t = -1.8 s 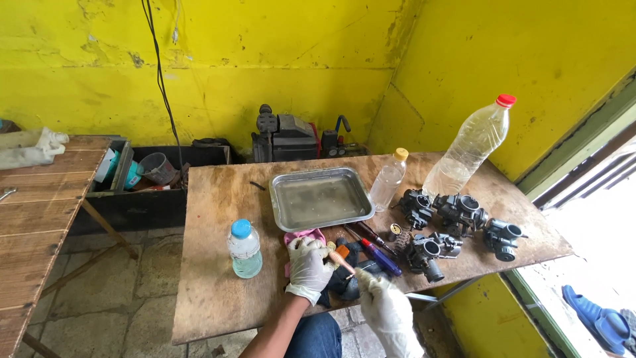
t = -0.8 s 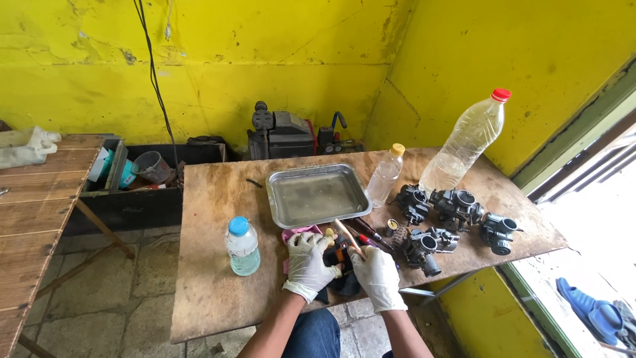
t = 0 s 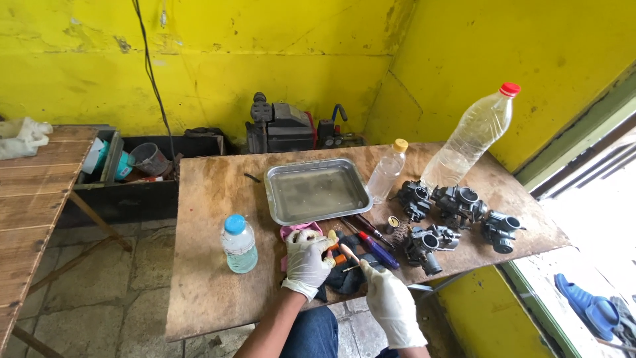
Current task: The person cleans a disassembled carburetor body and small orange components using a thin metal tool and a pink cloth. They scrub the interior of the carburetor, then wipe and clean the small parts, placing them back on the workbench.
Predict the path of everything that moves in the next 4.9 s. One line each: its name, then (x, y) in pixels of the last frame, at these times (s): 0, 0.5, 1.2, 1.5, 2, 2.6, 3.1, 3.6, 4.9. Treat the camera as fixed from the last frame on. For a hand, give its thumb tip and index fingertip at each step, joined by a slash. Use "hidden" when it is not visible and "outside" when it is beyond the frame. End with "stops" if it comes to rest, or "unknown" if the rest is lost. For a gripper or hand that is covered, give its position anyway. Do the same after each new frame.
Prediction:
pale pink toothbrush: (355, 258) (359, 256) (342, 241) (349, 241) (348, 253) (361, 264) (361, 268) (358, 268) (385, 285)
orange carburetor float: (337, 255) (337, 254) (327, 243) (341, 237) (338, 254) (339, 249) (343, 246) (343, 245) (312, 222)
pink cloth: (297, 231) (297, 231) (297, 231) (297, 231) (297, 231) (297, 231) (297, 231) (297, 231) (311, 240)
left hand: (329, 254)/(337, 239) (330, 252)/(336, 240) (327, 242)/(326, 230) (319, 250)/(318, 222) (324, 255)/(332, 239) (337, 266)/(338, 240) (340, 263)/(335, 243) (338, 262)/(335, 243) (316, 236)/(305, 223)
right hand: (370, 272)/(362, 258) (368, 274)/(361, 256) (334, 254)/(335, 252) (348, 255)/(354, 247) (358, 262)/(358, 252) (373, 278)/(372, 267) (374, 284)/(371, 273) (370, 289)/(368, 274) (333, 245)/(330, 236)

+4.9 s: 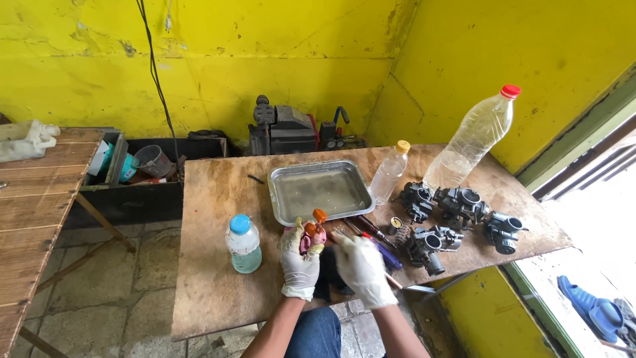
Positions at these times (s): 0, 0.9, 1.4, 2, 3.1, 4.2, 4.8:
orange carburetor float: (315, 222) (303, 224) (302, 225) (293, 226) (298, 228) (337, 250) (339, 250)
pink cloth: (314, 240) (328, 246) (331, 253) (320, 268) (335, 251) (351, 256) (352, 258)
left hand: (319, 236)/(308, 223) (301, 238)/(307, 232) (300, 238)/(307, 231) (291, 239)/(301, 225) (297, 241)/(305, 237) (338, 250)/(334, 238) (336, 249)/(335, 237)
right hand: (336, 245)/(333, 236) (348, 234)/(343, 239) (351, 241)/(353, 246) (324, 255)/(325, 244) (358, 238)/(360, 242) (355, 235)/(355, 228) (359, 238)/(351, 227)

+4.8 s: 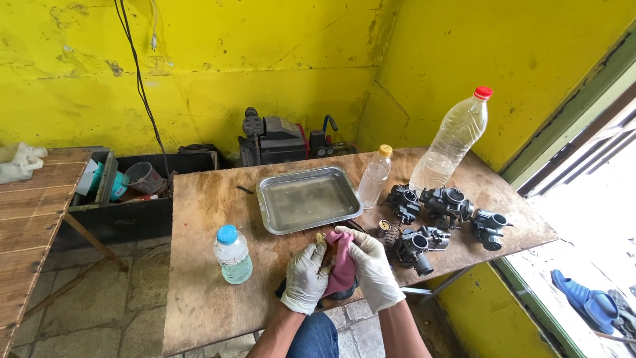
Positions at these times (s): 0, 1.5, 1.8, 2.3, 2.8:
orange carburetor float: (329, 255) (318, 247) (320, 251) (321, 252) (331, 256)
pink cloth: (341, 262) (337, 264) (333, 269) (329, 275) (331, 278)
left hand: (326, 254)/(324, 242) (306, 257)/(312, 234) (312, 259)/(320, 236) (310, 259)/(320, 238) (320, 267)/(325, 239)
right hand: (347, 242)/(339, 231) (346, 242)/(334, 246) (333, 246)/(330, 234) (333, 254)/(332, 235) (328, 251)/(326, 237)

